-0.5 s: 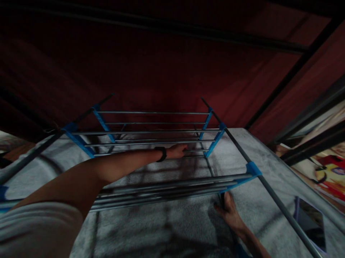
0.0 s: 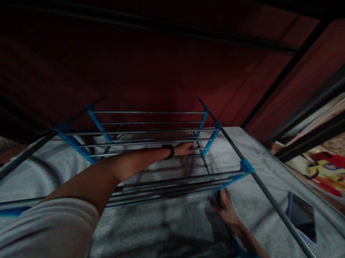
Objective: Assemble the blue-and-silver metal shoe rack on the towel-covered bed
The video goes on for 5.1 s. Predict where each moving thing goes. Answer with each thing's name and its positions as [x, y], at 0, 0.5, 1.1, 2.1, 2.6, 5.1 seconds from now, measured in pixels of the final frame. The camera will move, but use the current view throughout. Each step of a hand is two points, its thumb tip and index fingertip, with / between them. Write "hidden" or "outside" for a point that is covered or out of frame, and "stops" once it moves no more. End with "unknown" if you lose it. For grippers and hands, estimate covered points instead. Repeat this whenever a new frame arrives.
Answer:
blue-and-silver metal shoe rack: [152, 159] [152, 157] [151, 156] [152, 156] [153, 157] [153, 171]
silver metal rod: [146, 151] [149, 150] [148, 150] [147, 153] [145, 147] [149, 159]
left hand: [192, 152]/[193, 152] [204, 153]/[206, 151] [205, 151]/[205, 151] [205, 151]/[206, 152] [205, 152]/[206, 152] [55, 145]/[65, 143]

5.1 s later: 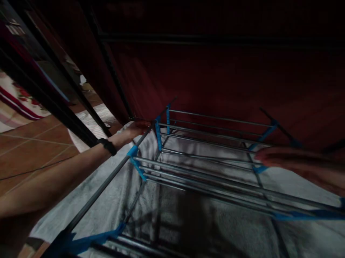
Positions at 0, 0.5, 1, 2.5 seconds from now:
silver metal rod: [205, 156] [201, 157] [200, 152] [199, 149]

